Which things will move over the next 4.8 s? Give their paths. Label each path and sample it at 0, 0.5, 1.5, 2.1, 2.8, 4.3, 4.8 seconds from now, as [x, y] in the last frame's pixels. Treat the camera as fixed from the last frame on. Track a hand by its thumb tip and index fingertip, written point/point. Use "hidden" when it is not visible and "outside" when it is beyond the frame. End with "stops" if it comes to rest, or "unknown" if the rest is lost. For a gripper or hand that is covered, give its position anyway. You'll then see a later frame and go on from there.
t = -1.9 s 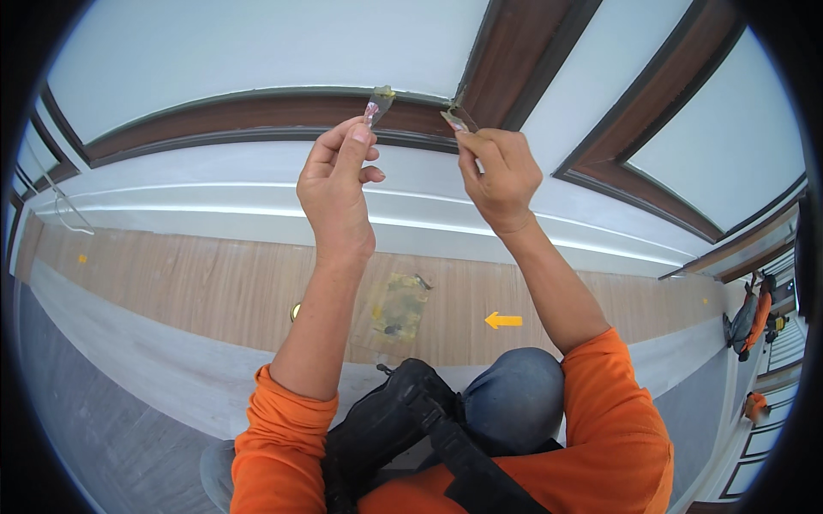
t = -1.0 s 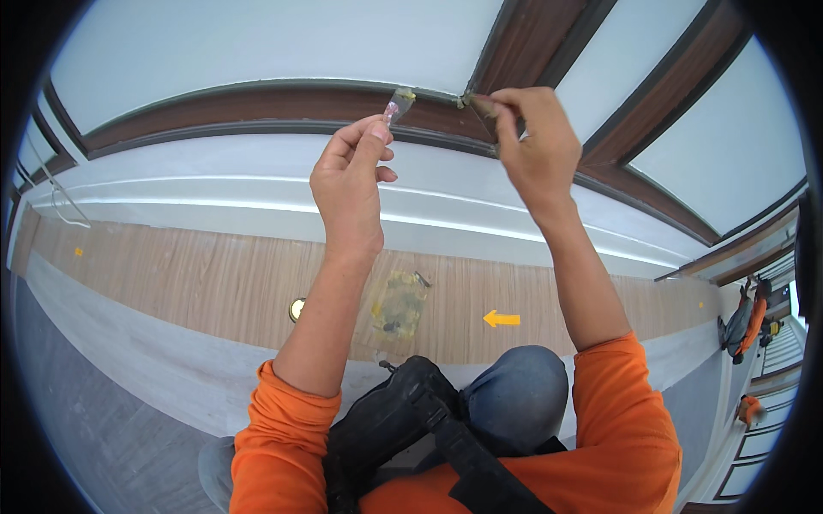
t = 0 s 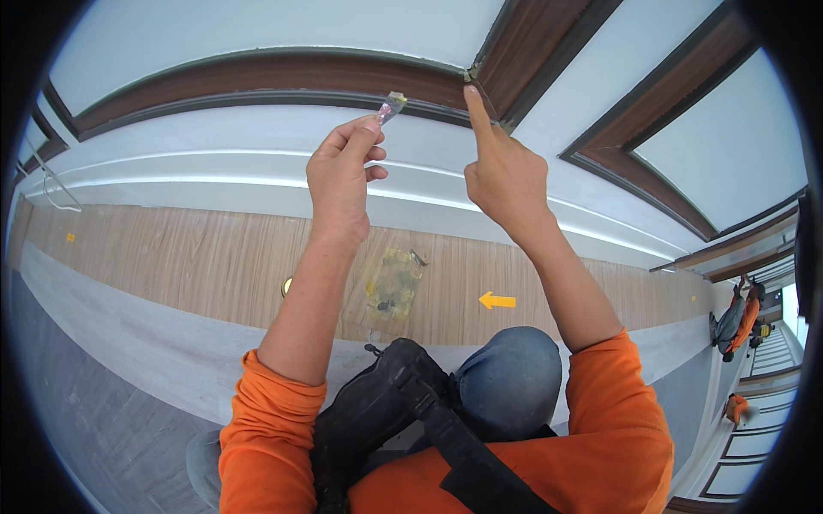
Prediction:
narrow gray putty scraper: [391, 108] [397, 109] [361, 150] [401, 176] [415, 159] [449, 122] [417, 90]
wide red putty scraper: [488, 157] [484, 187] hidden [459, 280] [491, 137] [496, 120] [506, 71]
left hand: [371, 124]/[377, 122] [376, 125]/[382, 126] [330, 173]/[340, 170] [384, 181]/[387, 184] [401, 166]/[402, 171] [427, 126]/[431, 130] [392, 93]/[398, 99]
right hand: [489, 164]/[475, 95] [500, 187]/[492, 128] [410, 346]/[390, 321] [465, 279]/[451, 256] [510, 161]/[517, 157] [518, 134]/[522, 131] [521, 69]/[522, 65]

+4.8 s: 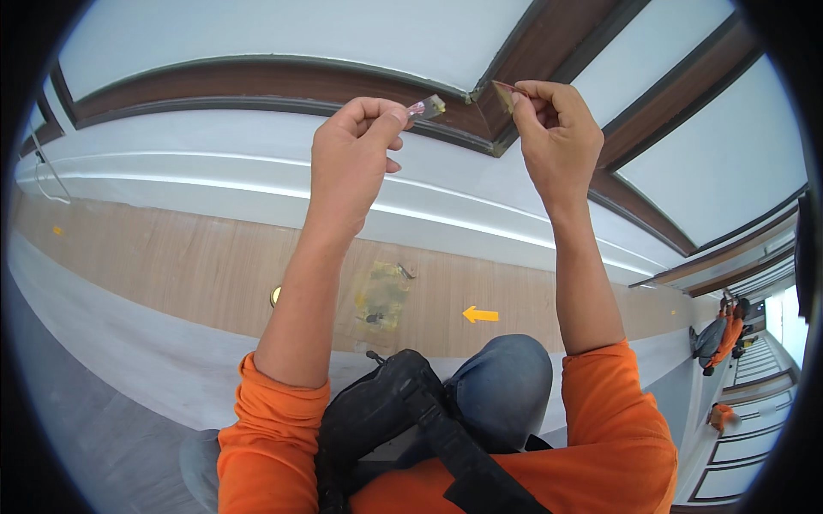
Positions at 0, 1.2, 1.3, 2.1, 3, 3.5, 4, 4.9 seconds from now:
narrow gray putty scraper: [426, 109] [420, 114] [421, 115] hidden [416, 120] [418, 125] [447, 148] [426, 141]
wide red putty scraper: [507, 96] [481, 108] [482, 109] [473, 96] [485, 111] [492, 116] [482, 152] [486, 120]
right hand: [520, 95]/[521, 92] [487, 126]/[488, 122] [487, 126]/[489, 124] [486, 102]/[490, 99] [505, 113]/[508, 109] [503, 134]/[507, 130] [496, 166]/[503, 164] [501, 136]/[511, 132]

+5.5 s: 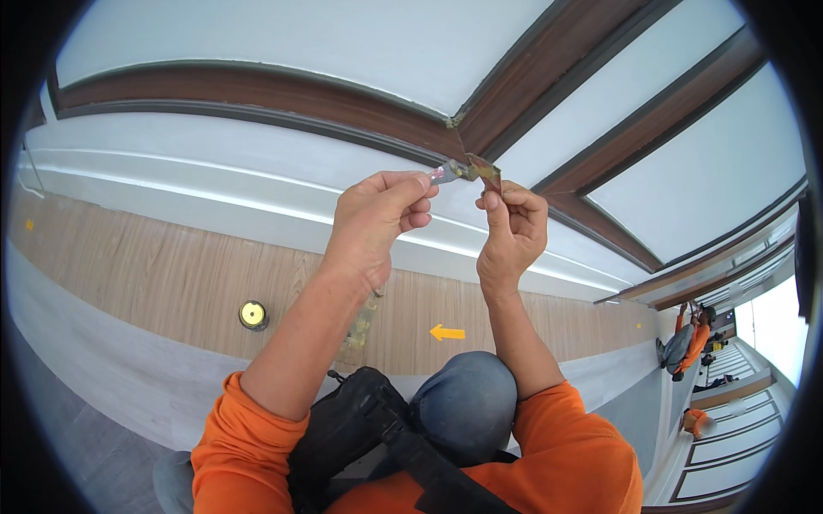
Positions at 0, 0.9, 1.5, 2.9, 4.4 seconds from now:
narrow gray putty scraper: [446, 172] [428, 171] [429, 171] [416, 169] [412, 128]
wide red putty scraper: [486, 172] [471, 168] [458, 170] [467, 130] [476, 124]
left hand: [425, 176]/[424, 183] [407, 175]/[407, 181] [407, 185]/[407, 182] [400, 179]/[399, 180] [394, 140]/[393, 141]
right hand: [486, 197]/[503, 195] [482, 189]/[488, 185] [479, 179]/[484, 175] [487, 128]/[490, 125] [483, 139]/[484, 132]

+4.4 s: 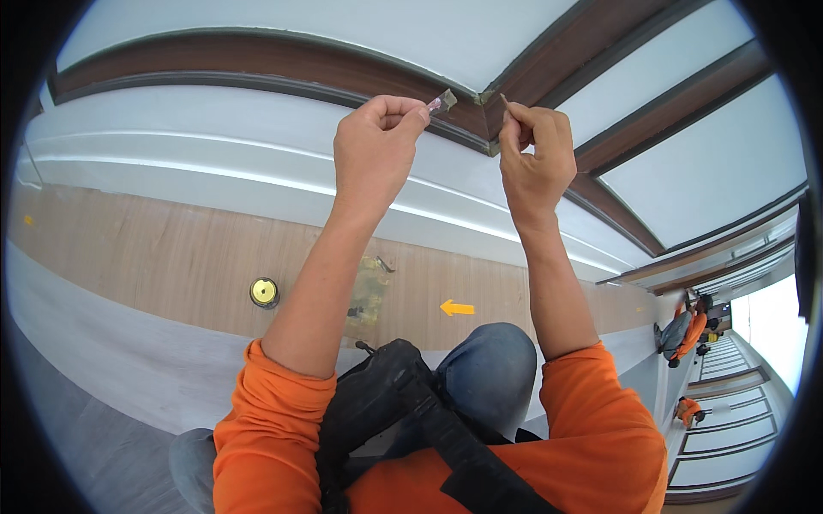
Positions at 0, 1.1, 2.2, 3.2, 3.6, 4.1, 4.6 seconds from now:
narrow gray putty scraper: [441, 103] [396, 82] [417, 85] [430, 95] [433, 106] [475, 166] [475, 188]
wide red putty scraper: [504, 103] [478, 104] [489, 108] [511, 86] [514, 117] [510, 159] [494, 186]
left hand: [423, 114]/[420, 115] [375, 94]/[379, 98] [393, 94]/[397, 98] [404, 103]/[405, 111] [409, 114]/[408, 118] [454, 158]/[458, 167] [453, 177]/[458, 182]
right hand: [510, 118]/[512, 111] [478, 126]/[475, 116] [502, 93]/[507, 96] [520, 82]/[528, 83] [532, 110]/[538, 104] [524, 134]/[507, 138] [499, 156]/[490, 164]

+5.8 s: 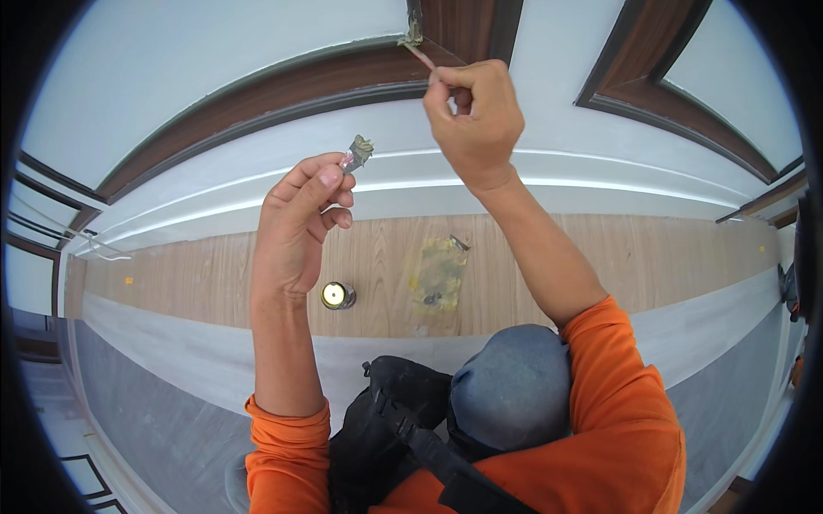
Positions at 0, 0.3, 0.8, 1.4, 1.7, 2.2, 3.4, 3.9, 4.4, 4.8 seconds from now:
narrow gray putty scraper: [356, 155] [366, 158] [335, 140] [238, 312] [231, 295] [215, 300] [262, 295] [262, 330] [257, 340] [259, 337]
wide red putty scraper: [420, 57] [450, 49] [426, 68] [447, 61] [415, 99] [401, 75] [466, 58] [459, 30] [434, 52] [421, 23]
left hand: [332, 167]/[344, 160] [340, 168]/[353, 162] [310, 157]/[322, 150] [223, 317]/[228, 314] [219, 301]/[223, 297] [205, 309]/[208, 303] [246, 301]/[249, 298] [238, 336]/[243, 334] [230, 346]/[235, 342] [231, 340]/[239, 340]
right hand: [444, 77]/[449, 77] [480, 56]/[483, 54] [446, 87]/[455, 90] [480, 73]/[484, 66] [438, 114]/[427, 129] [422, 88]/[402, 101] [490, 70]/[499, 59] [477, 42]/[465, 31] [447, 68]/[432, 61] [441, 32]/[426, 25]

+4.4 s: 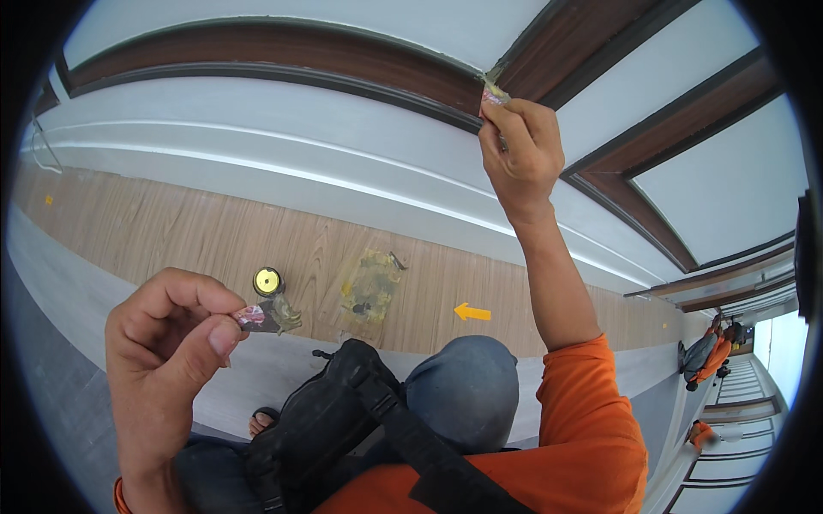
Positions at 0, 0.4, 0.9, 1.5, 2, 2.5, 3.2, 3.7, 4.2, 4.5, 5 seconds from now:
narrow gray putty scraper: [267, 316] [273, 313] [269, 314] [232, 305] [218, 296] [216, 297] [204, 280] [264, 208] [234, 189] [218, 201] [238, 203]
wide red putty scraper: [494, 98] [509, 75] [510, 66] [503, 110] [493, 105] [485, 97] [484, 101] [392, 164] [305, 204] [270, 218] [294, 207]
left hand: [233, 318]/[229, 313] [238, 311]/[234, 312] [234, 312]/[230, 308] [212, 309]/[207, 304] [203, 299]/[198, 297] [200, 300]/[198, 296] [191, 285]/[189, 282] [250, 226]/[245, 222] [206, 229]/[196, 218] [194, 231]/[185, 239] [194, 229]/[209, 241]
right hand: [493, 113]/[493, 105] [515, 89]/[516, 80] [515, 66]/[517, 65] [507, 110]/[513, 114] [491, 105]/[502, 114] [474, 97]/[489, 102] [474, 116]/[489, 125] [404, 183]/[423, 175] [328, 209]/[326, 207] [305, 210]/[296, 213] [333, 199]/[315, 203]

